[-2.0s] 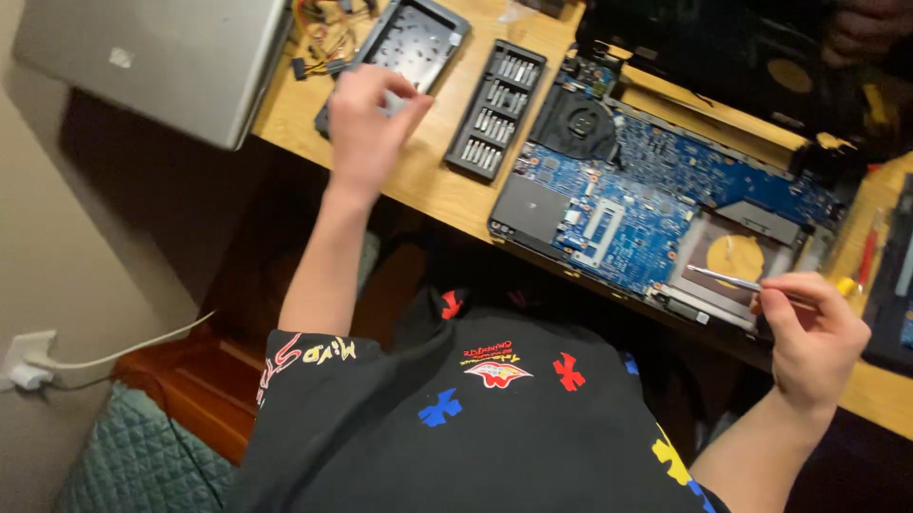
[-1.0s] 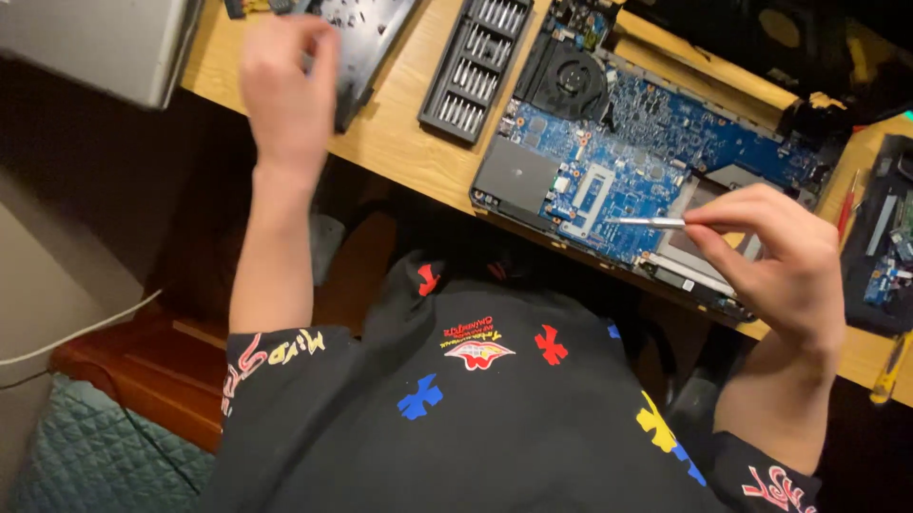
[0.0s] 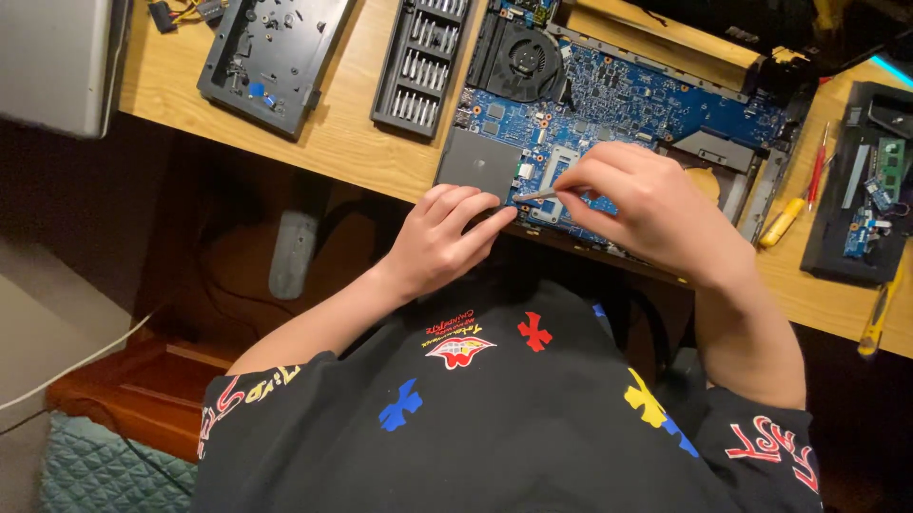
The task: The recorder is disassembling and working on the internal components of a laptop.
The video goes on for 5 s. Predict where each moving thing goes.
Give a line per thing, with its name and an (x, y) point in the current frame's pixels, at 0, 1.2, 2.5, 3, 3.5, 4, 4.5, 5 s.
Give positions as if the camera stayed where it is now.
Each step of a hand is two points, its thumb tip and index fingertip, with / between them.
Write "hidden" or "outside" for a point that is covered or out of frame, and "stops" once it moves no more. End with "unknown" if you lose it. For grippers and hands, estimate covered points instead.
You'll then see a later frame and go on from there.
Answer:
silver precision screwdriver: (551, 192) hidden (522, 192) (529, 199) (663, 214) (650, 212) (654, 216) (660, 218)
small metal screwdriver bit: (518, 198) hidden hidden hidden (608, 211) (601, 208) (606, 208) (613, 209)
left hand: (488, 234)/(509, 208) (473, 197)/(486, 174) (487, 212)/(499, 188) (509, 208)/(505, 198) (503, 198)/(495, 187) (259, 46)/(255, 49) (286, 40)/(279, 40) (328, 61)/(317, 70)
right hand: (567, 203)/(567, 188) (531, 211)/(542, 201) (534, 198)/(537, 179) (548, 215)/(537, 193) (678, 224)/(684, 214) (668, 222)/(674, 215) (671, 229)/(677, 215) (678, 230)/(682, 215)

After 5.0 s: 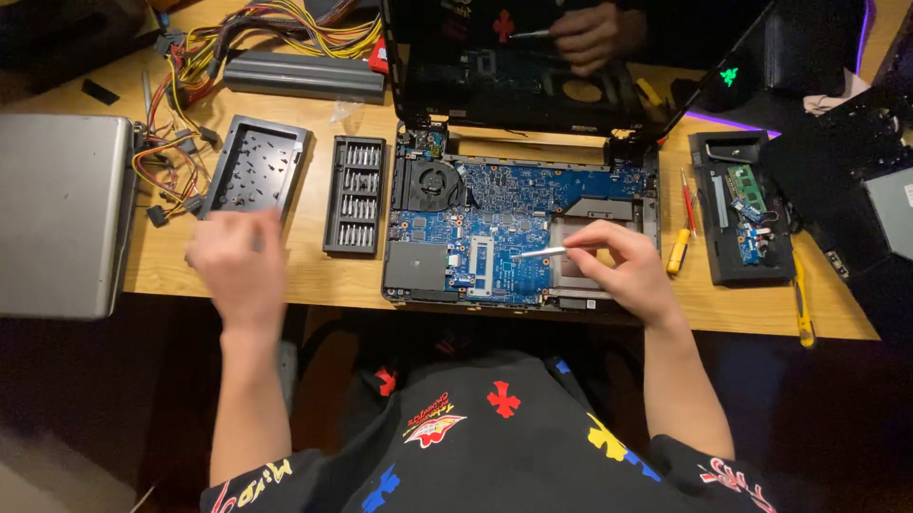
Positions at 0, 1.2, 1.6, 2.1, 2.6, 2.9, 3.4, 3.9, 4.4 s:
silver precision screwdriver: (556, 251) (445, 241) (397, 226) hidden hidden hidden hidden hidden (383, 224)
left hand: (277, 215)/(271, 224) (431, 290)/(413, 272) (419, 287)/(407, 263) stops
right hand: (574, 255)/(570, 243) (467, 246)/(457, 234) (409, 224)/(405, 212) (385, 238)/(390, 226) (364, 231)/(372, 212) (368, 230)/(376, 210) (376, 247)/(366, 226) (381, 232)/(393, 214) (388, 228)/(395, 216)

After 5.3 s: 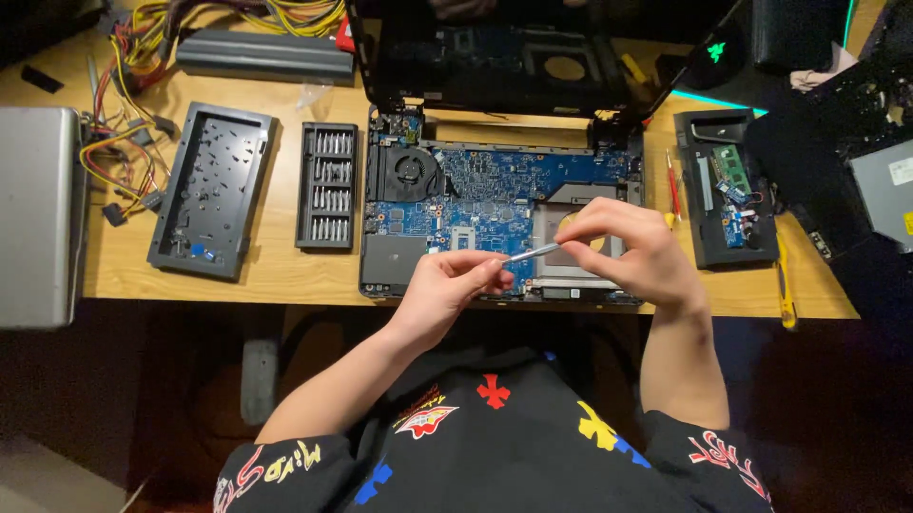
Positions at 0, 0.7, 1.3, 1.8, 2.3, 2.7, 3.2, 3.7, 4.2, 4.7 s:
silver precision screwdriver: (545, 249) (543, 258) (578, 226) (568, 236) (530, 232) (402, 285) (375, 288) (370, 295) hidden hidden
small metal screwdriver bit: (511, 259) (503, 264) (542, 226) (530, 238) (490, 243) (376, 300) (360, 301) hidden hidden hidden
left hand: (493, 265)/(509, 260) (487, 271)/(492, 261) (271, 227)/(262, 222) unknown
right hand: (567, 251)/(564, 236) (569, 254)/(568, 246) (594, 223)/(594, 225) (582, 236)/(583, 233) (547, 230)/(549, 221) (422, 284)/(415, 274) (388, 289)/(385, 279) (386, 298)/(383, 288) (372, 309)/(370, 296) (364, 299)/(366, 284)

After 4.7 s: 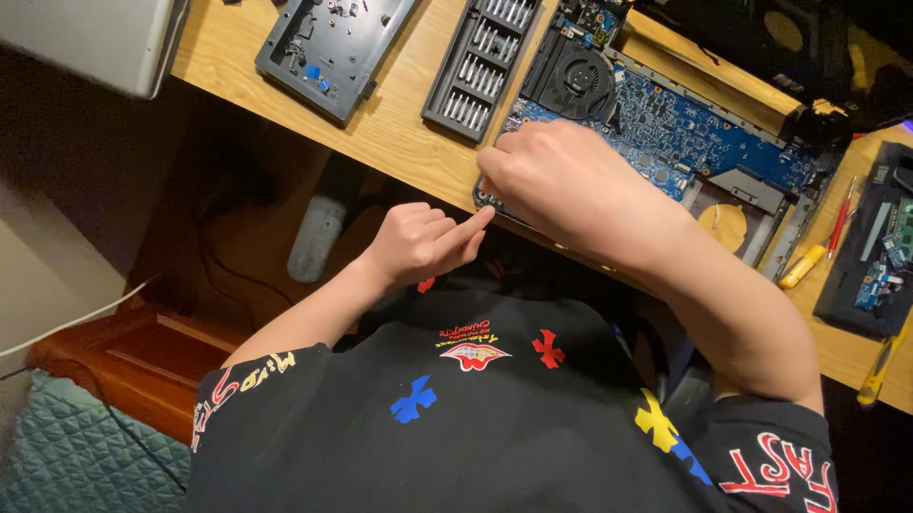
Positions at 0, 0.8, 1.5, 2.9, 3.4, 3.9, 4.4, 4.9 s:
left hand: (474, 231)/(492, 209) (474, 230)/(492, 210) (472, 229)/(489, 211) (474, 233)/(491, 213) (472, 232)/(493, 210) (466, 242)/(493, 214) (466, 255)/(500, 225) (459, 249)/(496, 216)
right hand: (502, 196)/(514, 181) (497, 180)/(526, 176) (496, 207)/(509, 193) (507, 212)/(514, 197) (502, 206)/(514, 191) (512, 212)/(514, 196) (508, 201)/(506, 182) (524, 190)/(513, 175)

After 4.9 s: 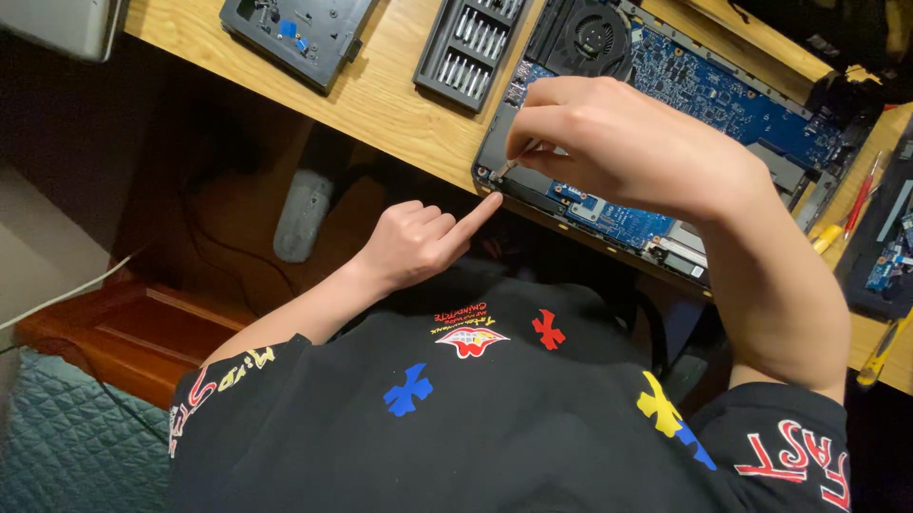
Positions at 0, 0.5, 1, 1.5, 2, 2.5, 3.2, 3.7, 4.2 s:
silver precision screwdriver: (514, 161) (510, 162) (509, 162) (509, 166) (511, 170) (512, 178) (518, 194) (517, 195) (506, 184)
left hand: (459, 229)/(499, 196) (458, 223)/(500, 190) (458, 223)/(498, 189) (461, 224)/(500, 190) (461, 224)/(500, 192) (460, 223)/(496, 191) (479, 233)/(509, 187) stops
right hand: (531, 171)/(519, 153) (530, 171)/(521, 154) (525, 170)/(523, 151) (517, 173)/(526, 157) (521, 180)/(539, 167) (535, 190)/(553, 177) (547, 230)/(533, 199) (540, 237)/(527, 205) (531, 221)/(543, 205)

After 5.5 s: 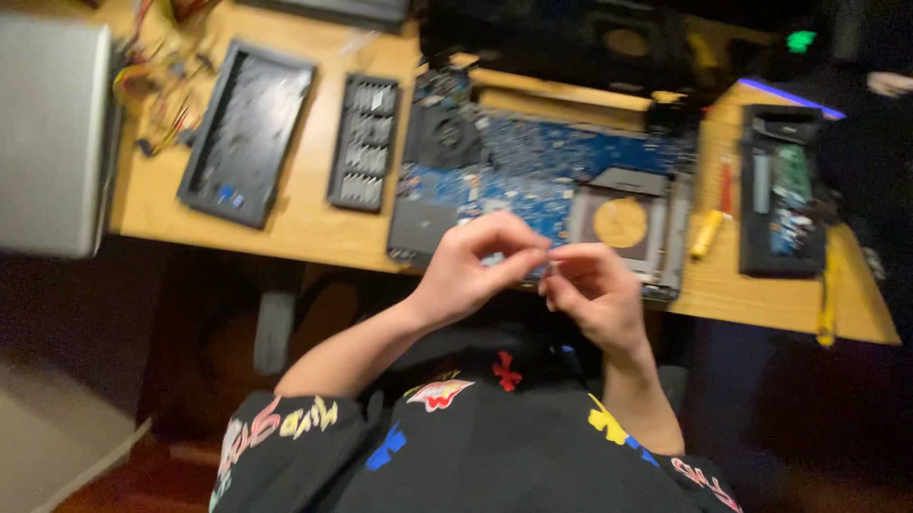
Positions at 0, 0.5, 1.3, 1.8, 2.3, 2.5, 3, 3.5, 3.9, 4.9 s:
silver precision screwdriver: (552, 266) (614, 229) (602, 223) (596, 221) (587, 229) (586, 232) (590, 274) (591, 288) (584, 296) (432, 234)
small metal screwdriver bit: (548, 256) (338, 118) hidden hidden hidden hidden hidden hidden hidden hidden
small metal screwdriver bit: hidden hidden hidden hidden hidden (377, 104) (542, 240) (566, 279) (567, 295) (411, 244)
left hand: (533, 263)/(539, 253) (341, 135)/(339, 122) (384, 132)/(381, 126) (370, 128)/(367, 114) (371, 134)/(370, 116) (373, 111)/(369, 107) (527, 239)/(531, 235) (550, 281)/(555, 270) (541, 314)/(563, 296) (433, 282)/(437, 242)
right hand: (554, 283)/(555, 263) (618, 243)/(619, 228) (602, 237)/(608, 223) (599, 234)/(604, 221) (593, 238)/(597, 226) (593, 243)/(595, 232) (583, 278)/(591, 257) (581, 294)/(584, 280) (576, 307)/(573, 292) (450, 238)/(447, 226)

